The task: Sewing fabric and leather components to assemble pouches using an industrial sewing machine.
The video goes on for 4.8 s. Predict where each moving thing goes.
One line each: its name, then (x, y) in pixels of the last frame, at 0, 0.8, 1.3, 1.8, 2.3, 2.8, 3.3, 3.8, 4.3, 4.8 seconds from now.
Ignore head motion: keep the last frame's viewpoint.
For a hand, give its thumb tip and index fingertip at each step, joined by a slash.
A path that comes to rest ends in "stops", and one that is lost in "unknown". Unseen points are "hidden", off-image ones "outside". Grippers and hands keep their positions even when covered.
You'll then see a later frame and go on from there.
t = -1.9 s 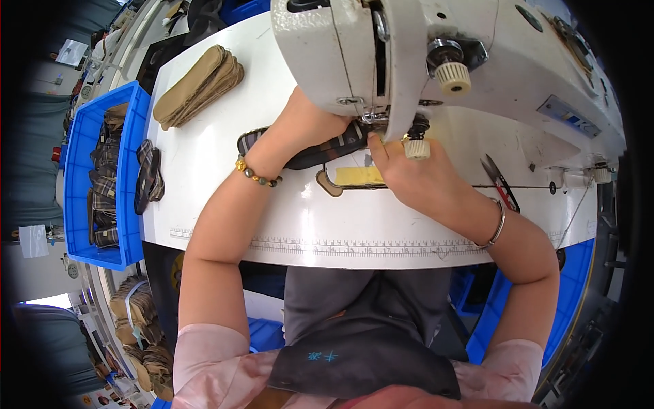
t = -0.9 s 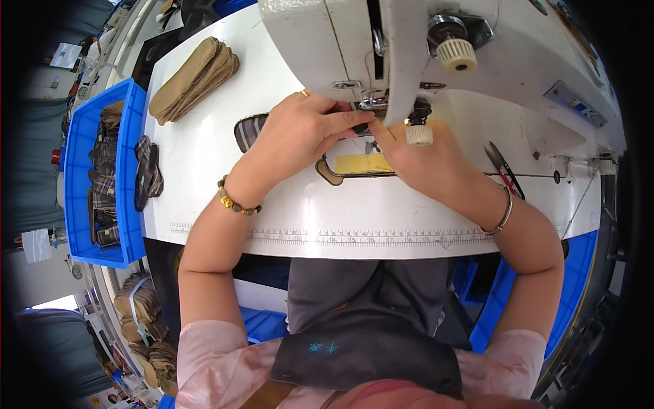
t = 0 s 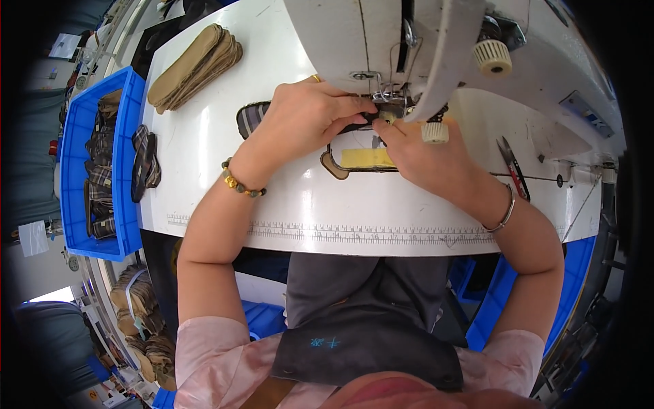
dark plaid zippered pouch with tan lining: (307, 113) (308, 114) (309, 118) (311, 128) (315, 135) (322, 163) (328, 169) (332, 173) (338, 170) (347, 171)
left hand: (356, 115)/(367, 109) (360, 121)/(372, 112) (359, 119)/(366, 109) (361, 114)/(360, 103) (359, 112)/(356, 104) (348, 119)/(348, 100) (362, 111)/(348, 104) (366, 118)/(351, 102) (361, 114)/(344, 101) (356, 107)/(343, 99)
right hand: (397, 141)/(381, 124) (393, 136)/(383, 128) (400, 147)/(385, 127) (399, 145)/(381, 123) (392, 148)/(394, 146) (386, 154)/(384, 146) (377, 170)/(364, 151) (369, 173)/(377, 162) (382, 162)/(384, 156) (387, 165)/(388, 159)

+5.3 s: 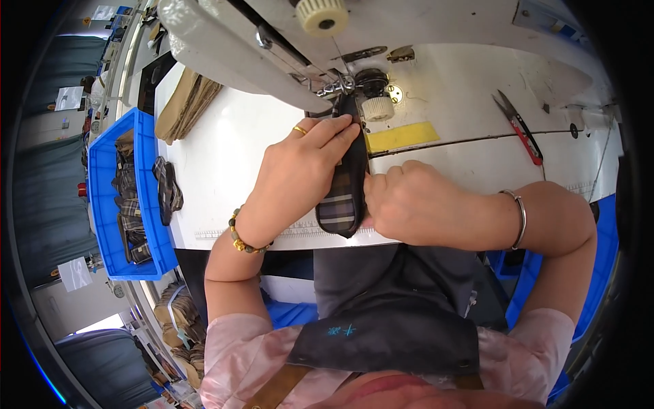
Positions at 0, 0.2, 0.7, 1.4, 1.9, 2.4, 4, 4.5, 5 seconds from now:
dark plaid zippered pouch with tan lining: (344, 164) (343, 165) (343, 155) (341, 154) (341, 143) (332, 129) (326, 102) stops
left hand: (330, 153)/(353, 128) (330, 159)/(354, 133) (329, 162)/(354, 142) (335, 169)/(356, 147) (338, 160)/(360, 138) (329, 164)/(350, 123) (335, 136)/(342, 106) (345, 135)/(346, 113) (346, 132)/(346, 110)
right hand: (382, 223)/(381, 189) (390, 212)/(386, 193) (383, 185)/(385, 175) (383, 198)/(379, 184) (382, 187)/(376, 172) (374, 155)/(367, 140) (375, 153)/(364, 134) (373, 155)/(365, 139) (380, 146)/(382, 139)

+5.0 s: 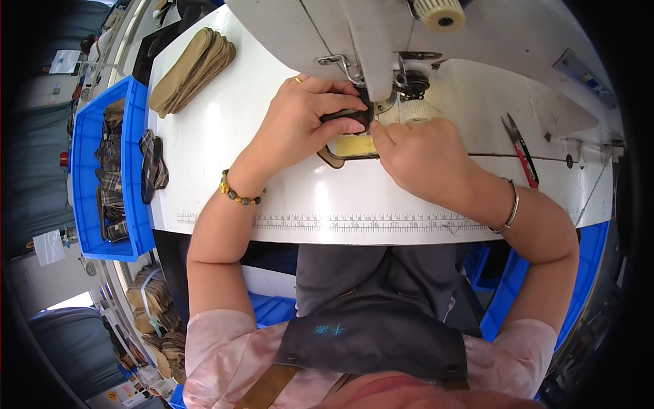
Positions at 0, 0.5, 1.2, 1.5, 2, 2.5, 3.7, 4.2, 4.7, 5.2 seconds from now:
left hand: (354, 128)/(357, 106) (356, 127)/(359, 108) (362, 121)/(358, 110) (359, 116)/(355, 106) (344, 123)/(336, 105) (337, 128)/(343, 109) (353, 124)/(363, 109) (343, 117)/(363, 105) (345, 119)/(362, 107) (352, 122)/(362, 113)
right hand: (387, 146)/(390, 140) (387, 154)/(380, 136) (384, 152)/(387, 145) (381, 124)/(388, 125) (378, 120)/(382, 118) (377, 126)/(383, 128) (387, 147)/(391, 144) (389, 149)/(378, 134) (388, 151)/(376, 132) (396, 146)/(377, 121)

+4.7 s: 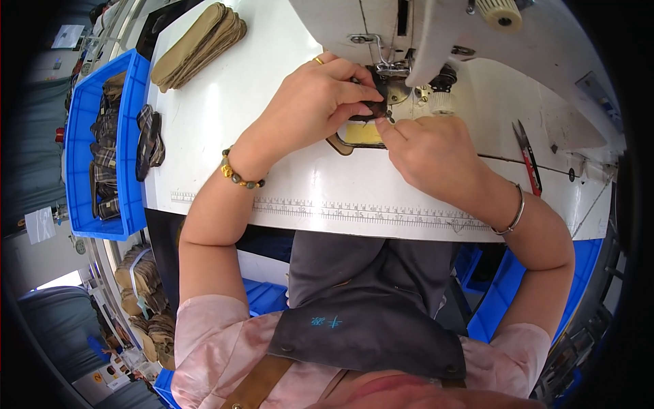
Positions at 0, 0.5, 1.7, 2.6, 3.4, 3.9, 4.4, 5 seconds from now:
dark plaid zippered pouch with tan lining: (360, 82) (361, 83) (354, 72) (344, 66) (325, 67) (321, 89) stops
left hand: (356, 106)/(376, 96) (363, 111)/(375, 102) (363, 87)/(368, 78) (358, 84)/(364, 77) (363, 84)/(366, 79) (367, 80)/(366, 66) (369, 86)/(364, 72) (372, 89)/(361, 77)
right hand: (397, 143)/(387, 123) (406, 139)/(389, 112) (403, 128)/(406, 127) (401, 124)/(401, 124) (400, 126)/(401, 126) (395, 132)/(394, 123) (395, 133)/(397, 128) (393, 141)/(377, 117)

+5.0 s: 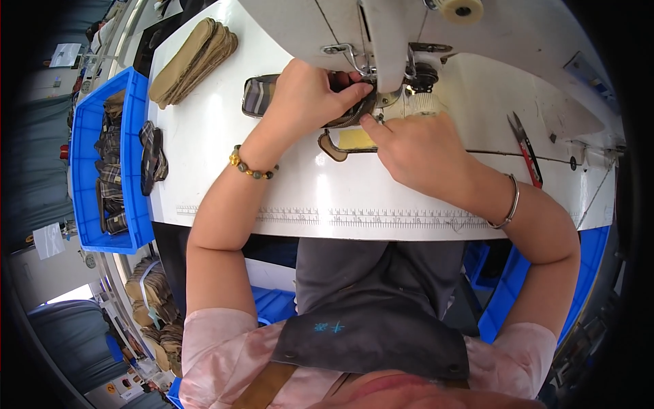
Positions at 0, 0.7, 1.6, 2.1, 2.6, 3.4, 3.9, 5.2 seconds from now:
left hand: (363, 93)/(352, 81) (361, 87)/(353, 73) (336, 110)/(361, 93) (345, 116)/(365, 103) (340, 114)/(353, 98) (342, 109)/(357, 101) (357, 113)/(355, 98) (349, 100)/(356, 92)
right hand: (388, 143)/(371, 120) (383, 133)/(371, 115) (389, 131)/(376, 113) (393, 134)/(373, 111) (388, 128)/(381, 117) (395, 130)/(381, 112) (395, 133)/(385, 119) (395, 129)/(393, 127)

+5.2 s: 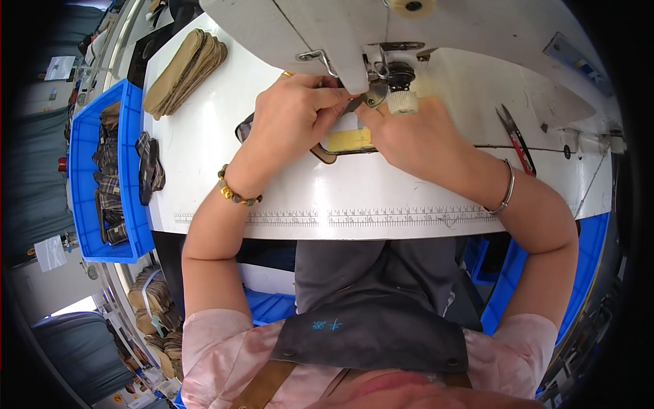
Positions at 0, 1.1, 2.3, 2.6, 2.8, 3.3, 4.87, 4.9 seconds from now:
dark plaid zippered pouch with tan lining: (301, 112) (305, 132) (325, 150) (330, 151) (328, 151) (335, 149) stops
left hand: (337, 102)/(342, 94) (321, 105)/(342, 93) (340, 121)/(342, 99) (338, 119)/(341, 97) (313, 112)/(334, 94) (336, 118)/(336, 110) (340, 138)/(361, 124) (340, 138)/(361, 124)
right hand: (383, 128)/(381, 126) (379, 128)/(377, 124) (382, 125)/(378, 122) (380, 124)/(380, 120) (377, 130)/(378, 126) (373, 141)/(375, 135) (379, 185)/(371, 162) (380, 185)/(372, 160)

